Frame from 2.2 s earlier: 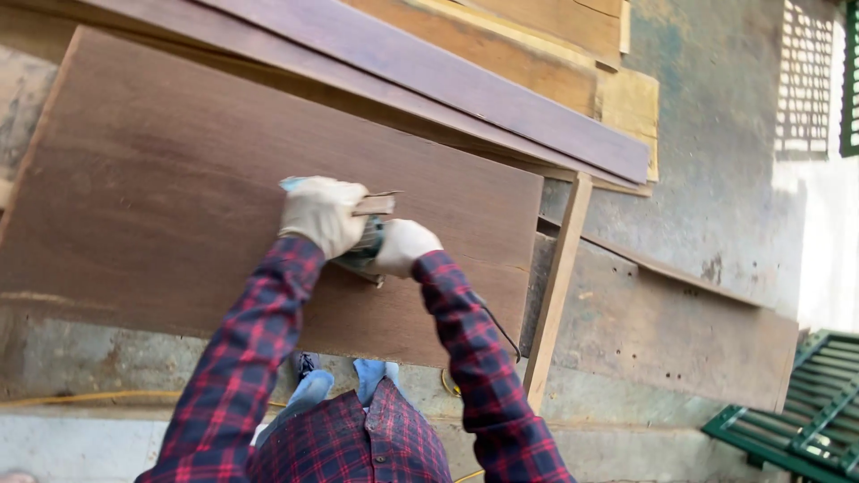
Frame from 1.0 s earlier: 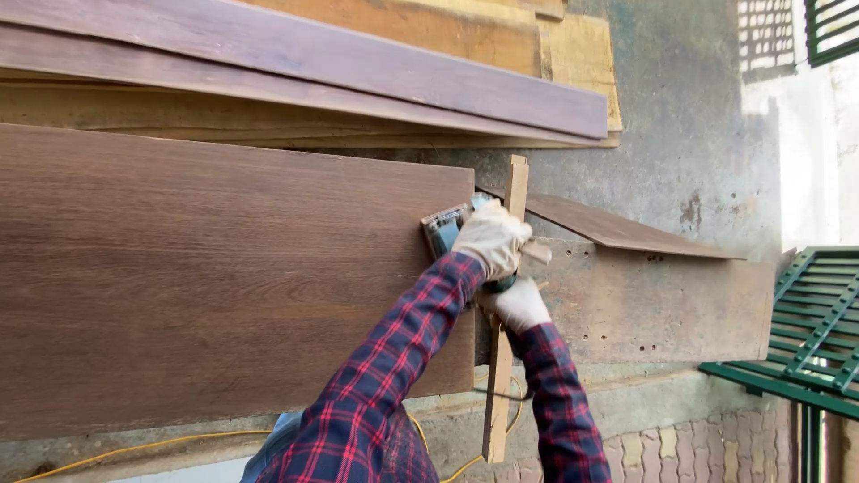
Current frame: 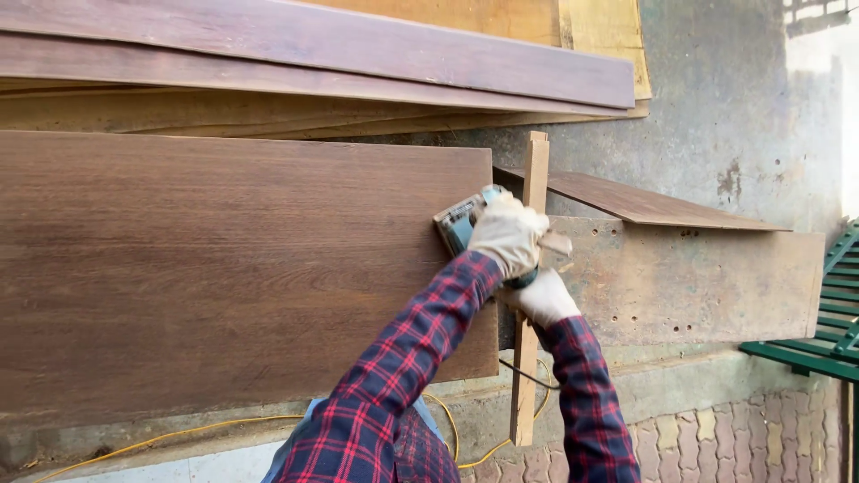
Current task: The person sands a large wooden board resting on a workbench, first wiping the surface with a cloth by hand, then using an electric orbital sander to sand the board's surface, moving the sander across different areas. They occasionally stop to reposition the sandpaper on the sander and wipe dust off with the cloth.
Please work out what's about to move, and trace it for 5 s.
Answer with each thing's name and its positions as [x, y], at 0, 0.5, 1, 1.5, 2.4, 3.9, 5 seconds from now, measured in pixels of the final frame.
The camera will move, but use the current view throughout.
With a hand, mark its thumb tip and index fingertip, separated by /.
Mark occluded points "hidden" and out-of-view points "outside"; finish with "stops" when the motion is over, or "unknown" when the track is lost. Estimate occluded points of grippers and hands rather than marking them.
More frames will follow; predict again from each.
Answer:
teal electric orbital sander: [490, 241] [431, 265] [272, 309] [365, 309] [401, 314] [439, 304] [474, 342]
left hand: [550, 230]/[530, 238] [468, 245]/[472, 245] [278, 272]/[281, 262] [388, 277]/[387, 266] [424, 301]/[417, 292] [467, 283]/[461, 287] [507, 332]/[498, 339]
right hand: [497, 292]/[508, 286] [438, 308]/[459, 320] [291, 341]/[314, 328] [377, 341]/[402, 335] [446, 342]/[457, 320] [492, 334]/[496, 316] [523, 370]/[515, 338]

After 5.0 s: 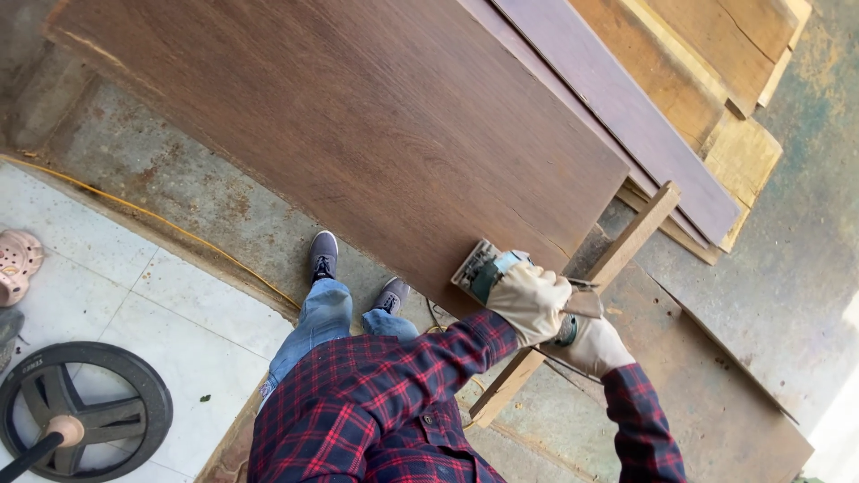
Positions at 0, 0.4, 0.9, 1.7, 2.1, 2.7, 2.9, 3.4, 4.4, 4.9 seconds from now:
teal electric orbital sander: [517, 295] [429, 253] [328, 182] [512, 305] [477, 302] [321, 211] [329, 214] [456, 284] [601, 203] [596, 222]
left hand: [560, 293]/[549, 294] [462, 242]/[452, 243] [346, 151]/[332, 145] [554, 312]/[551, 294] [516, 302]/[508, 296] [335, 186]/[325, 184] [343, 184]/[330, 185] [493, 285]/[484, 279] [655, 188]/[643, 188] [650, 211]/[639, 212]
right hand: [540, 348]/[545, 320] [458, 301]/[479, 264] [350, 222]/[371, 210] [534, 356]/[541, 327] [502, 352]/[514, 322] [336, 251]/[366, 241] [346, 256]/[372, 242] [480, 337]/[492, 322] [619, 250]/[627, 251] [610, 275]/[617, 271]

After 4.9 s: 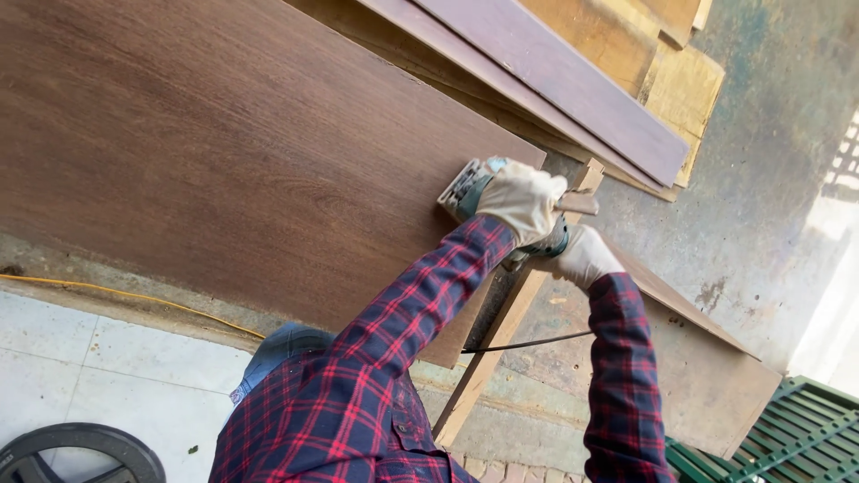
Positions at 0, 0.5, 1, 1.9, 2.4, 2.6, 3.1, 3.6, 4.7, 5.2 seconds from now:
teal electric orbital sander: [506, 212] [414, 278] [350, 286] [497, 245] [522, 181] [509, 210] [473, 317] [446, 350] [517, 170] [435, 230]
left hand: [556, 192]/[546, 195] [457, 269]/[449, 268] [392, 285]/[393, 279] [561, 252]/[538, 256] [560, 176]/[566, 169] [549, 205]/[556, 201] [525, 326]/[525, 327] [493, 367]/[497, 366] [555, 154]/[557, 155] [478, 219]/[481, 218]
right hand: [530, 265]/[539, 257] [448, 326]/[454, 309] [348, 333]/[372, 329] [479, 289]/[485, 295] [498, 214]/[506, 223] [486, 244]/[495, 252] [452, 362]/[460, 368] [427, 398]/[434, 409] [498, 209]/[511, 220] [428, 276]/[442, 287]

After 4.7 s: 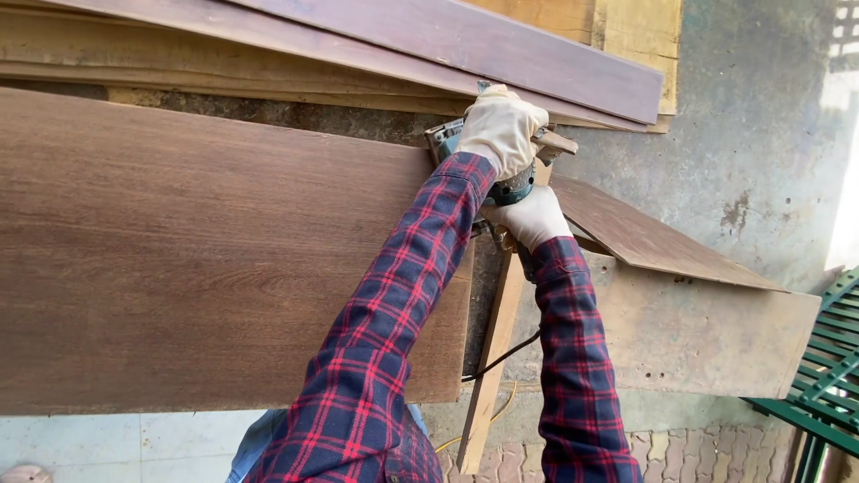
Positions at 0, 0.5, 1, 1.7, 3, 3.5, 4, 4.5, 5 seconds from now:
teal electric orbital sander: [489, 164] [415, 259] [274, 338] [462, 325] [229, 388] [456, 355] [464, 370] [456, 274] [386, 341]
left hand: [526, 135]/[529, 135] [456, 239]/[458, 238] [302, 318]/[300, 306] [509, 320]/[516, 313] [245, 367]/[245, 354] [498, 341]/[492, 339] [516, 379]/[510, 373] [508, 256]/[492, 253] [433, 344]/[433, 331]
right hand: [479, 213]/[496, 219] [420, 308]/[439, 313] [283, 379]/[318, 366] [469, 378]/[482, 386] [242, 431]/[278, 389] [453, 408]/[471, 413] [471, 424]/[485, 408] [464, 327]/[481, 329] [400, 394]/[420, 402]

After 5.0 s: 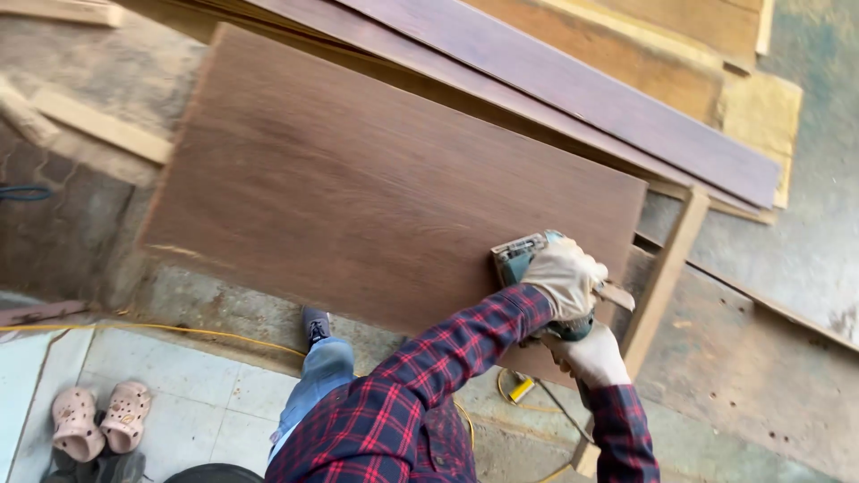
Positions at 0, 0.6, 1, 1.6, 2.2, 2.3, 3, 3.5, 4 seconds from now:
teal electric orbital sander: [544, 286] [330, 248] [260, 218] [438, 242] [364, 220] [335, 203] [232, 140] [249, 59] [204, 77]
left hand: [593, 287]/[592, 279] [354, 229]/[353, 217] [282, 187]/[277, 173] [479, 234]/[476, 228] [397, 202]/[404, 190] [370, 187]/[374, 175] [272, 125]/[271, 123] [285, 41]/[288, 37] [234, 65]/[239, 59]
right hand: [544, 335]/[558, 348] [326, 276]/[354, 279] [258, 249]/[291, 245] [435, 286]/[450, 296] [356, 260]/[376, 271] [329, 244]/[349, 255] [214, 173]/[229, 183] [218, 85]/[235, 95] [180, 102]/[198, 115]

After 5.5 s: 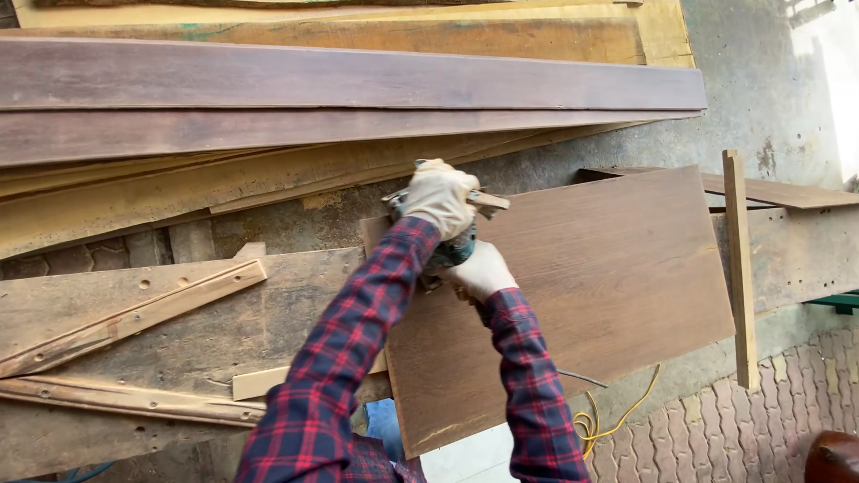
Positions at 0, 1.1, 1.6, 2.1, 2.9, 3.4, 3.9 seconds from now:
teal electric orbital sander: [439, 228] [532, 223] [427, 286] [539, 328] [516, 323] [448, 319] [558, 343]
left hand: [470, 200]/[465, 196] [577, 205]/[569, 204] [460, 258]/[461, 250] [587, 329]/[578, 317] [552, 308]/[545, 306] [465, 284]/[472, 274] [601, 343]/[595, 337]
right hand: [435, 265]/[448, 274] [537, 266]/[549, 270] [426, 318]/[441, 324] [532, 369]/[540, 370] [509, 362]/[523, 368] [446, 352]/[459, 353] [556, 386]/[566, 391]

